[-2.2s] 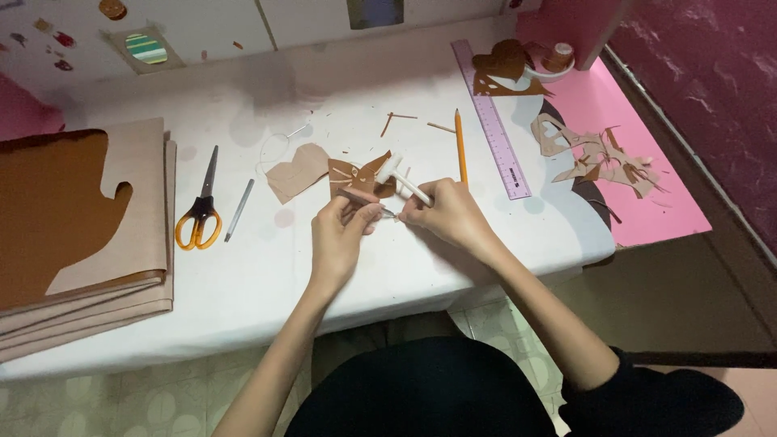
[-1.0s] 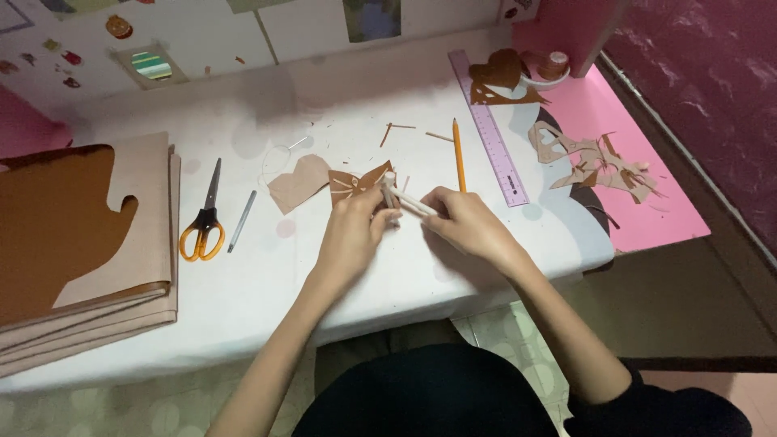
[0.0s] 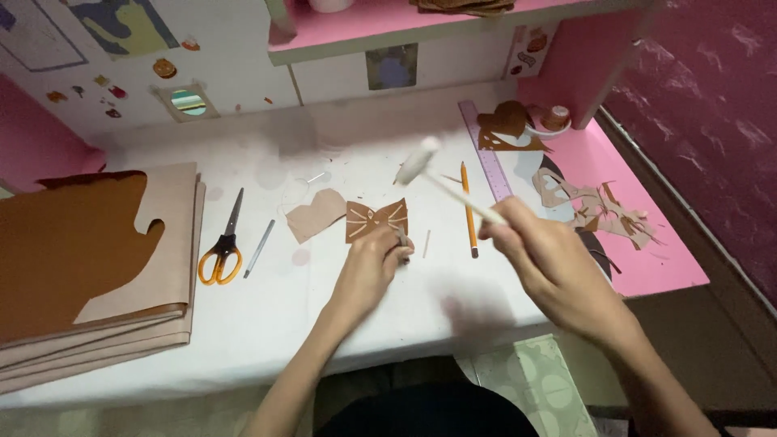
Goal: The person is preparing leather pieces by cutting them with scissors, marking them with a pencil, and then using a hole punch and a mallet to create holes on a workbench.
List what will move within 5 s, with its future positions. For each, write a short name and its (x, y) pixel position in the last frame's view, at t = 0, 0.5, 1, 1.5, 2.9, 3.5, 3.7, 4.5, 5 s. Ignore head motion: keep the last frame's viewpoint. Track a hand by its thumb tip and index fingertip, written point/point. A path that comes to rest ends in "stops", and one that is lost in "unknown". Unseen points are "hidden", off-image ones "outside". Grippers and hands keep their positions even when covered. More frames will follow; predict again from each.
white mallet: (444, 186) (443, 212) (435, 222) (538, 149) (434, 203) (411, 202) stops
right hand: (495, 235)/(485, 234) (491, 261)/(495, 262) (482, 265)/(501, 264) (556, 225)/(554, 230) (430, 269)/(446, 257) (414, 258)/(428, 246) stops

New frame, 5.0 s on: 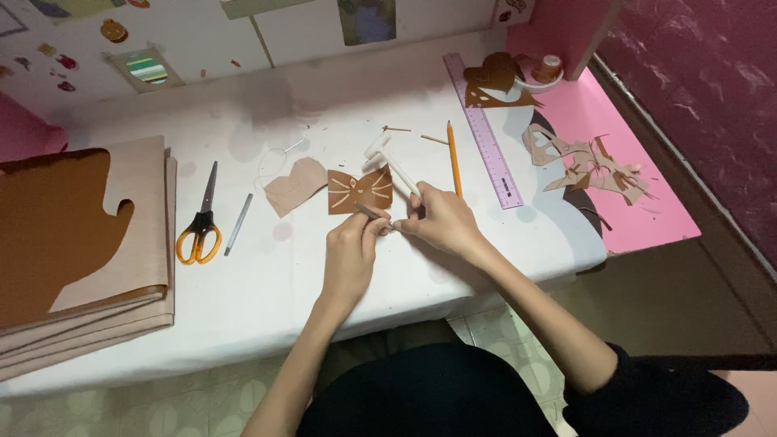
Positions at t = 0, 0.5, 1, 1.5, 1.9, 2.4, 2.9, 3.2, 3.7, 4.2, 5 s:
white mallet: (393, 168) (408, 154) (534, 83) (414, 212) (435, 180) (498, 138) (425, 176) (423, 180) (381, 171) stops
metal hole punch: (373, 215) (377, 209) (387, 210) (390, 215) (387, 213) (388, 210) (389, 216) (386, 215) (375, 210) stops
right hand: (402, 226)/(416, 214) (419, 189)/(428, 213) (532, 165)/(522, 191) (453, 242)/(475, 253) (485, 225)/(498, 223) (513, 213)/(512, 216) (488, 226)/(493, 215) (470, 215)/(487, 219) (402, 227)/(413, 220) stops

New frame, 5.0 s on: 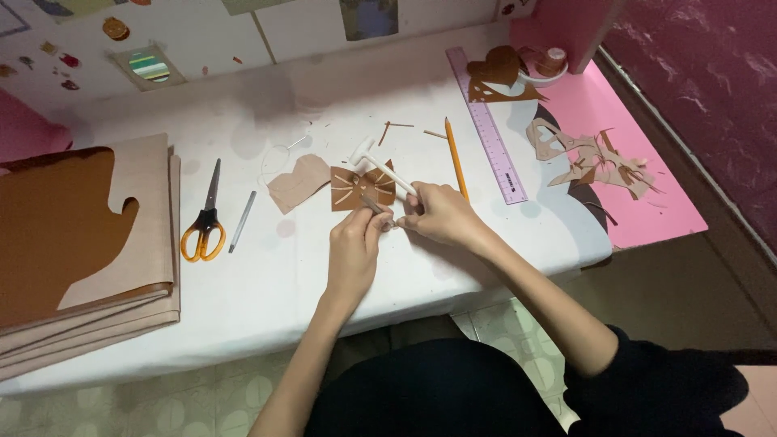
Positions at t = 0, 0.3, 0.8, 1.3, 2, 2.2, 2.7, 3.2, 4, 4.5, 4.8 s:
white mallet: (381, 168) (381, 168) (381, 169) (381, 169) (384, 167) (414, 157) (488, 84) (429, 159) (438, 133) (402, 160) (402, 160)
metal hole punch: (375, 208) (375, 207) (375, 204) (376, 203) (386, 201) (386, 204) (390, 201) (390, 206) (391, 204) (385, 206) (385, 205)
left hand: (385, 210)/(388, 218) (386, 210)/(388, 217) (387, 210)/(387, 217) (389, 213)/(387, 218) (398, 212)/(393, 225) (401, 210)/(395, 223) (400, 211)/(394, 226) (404, 215)/(398, 220) (401, 216)/(396, 221) stops
right hand: (403, 222)/(413, 214) (402, 223)/(414, 213) (407, 221)/(413, 214) (407, 221)/(412, 215) (404, 219)/(415, 213) (425, 203)/(434, 209) (513, 189)/(498, 195) (495, 191)/(506, 192) (447, 209)/(464, 199) (408, 225)/(422, 214) (409, 226)/(420, 217)

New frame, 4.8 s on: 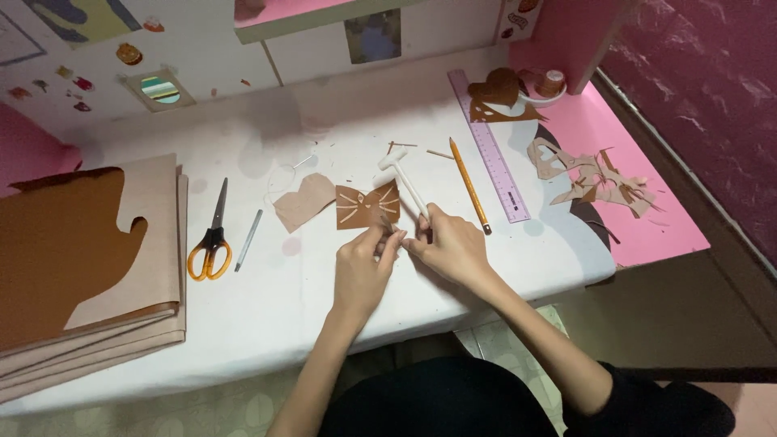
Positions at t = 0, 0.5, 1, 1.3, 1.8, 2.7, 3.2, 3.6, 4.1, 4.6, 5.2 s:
white mallet: (404, 181) (403, 180) (401, 181) (401, 181) (401, 181) (414, 179) (541, 54) (495, 123) (432, 219) (429, 215) (424, 218)
right hand: (411, 245)/(422, 236) (411, 244)/(421, 234) (412, 245)/(422, 234) (412, 245)/(422, 235) (413, 243)/(421, 235) (421, 219)/(427, 230) (565, 133)/(544, 171) (541, 192)/(532, 225) (476, 250)/(499, 256) (484, 258)/(491, 260) (469, 251)/(495, 250)

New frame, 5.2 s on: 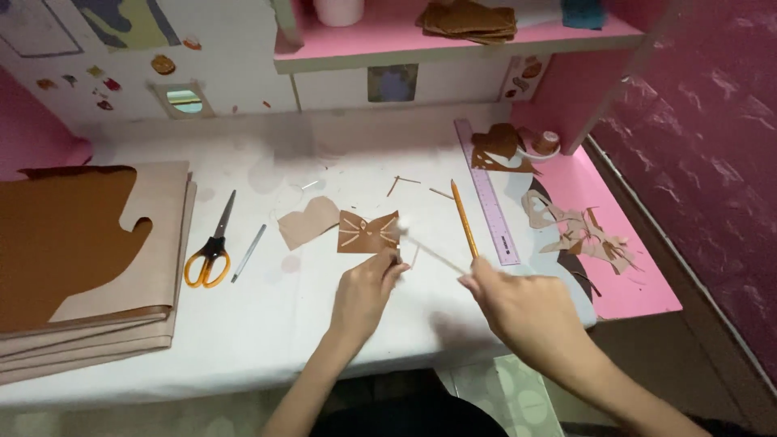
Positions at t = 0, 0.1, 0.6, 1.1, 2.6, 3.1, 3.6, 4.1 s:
white mallet: (427, 249) (439, 251) (423, 257) (454, 231) (585, 227) stops
metal hole punch: (396, 257) (395, 259) (395, 256) (396, 256) (382, 257) (389, 268) (374, 266) (243, 175)
tiny brown leather piece: hidden hidden hidden hidden (407, 254) (409, 252) (412, 248) (418, 230)
left hand: (406, 267)/(394, 269) (406, 270)/(397, 269) (405, 266)/(393, 269) (403, 268)/(389, 271) (398, 260)/(398, 251) (407, 266)/(405, 254) (392, 259)/(394, 259) (242, 186)/(229, 198)
right hand: (464, 284)/(488, 286) (484, 278)/(496, 289) (461, 291)/(479, 299) (507, 270)/(502, 290) (423, 264)/(422, 255) (412, 260)/(408, 258) (417, 249)/(414, 250) (425, 226)/(420, 236)

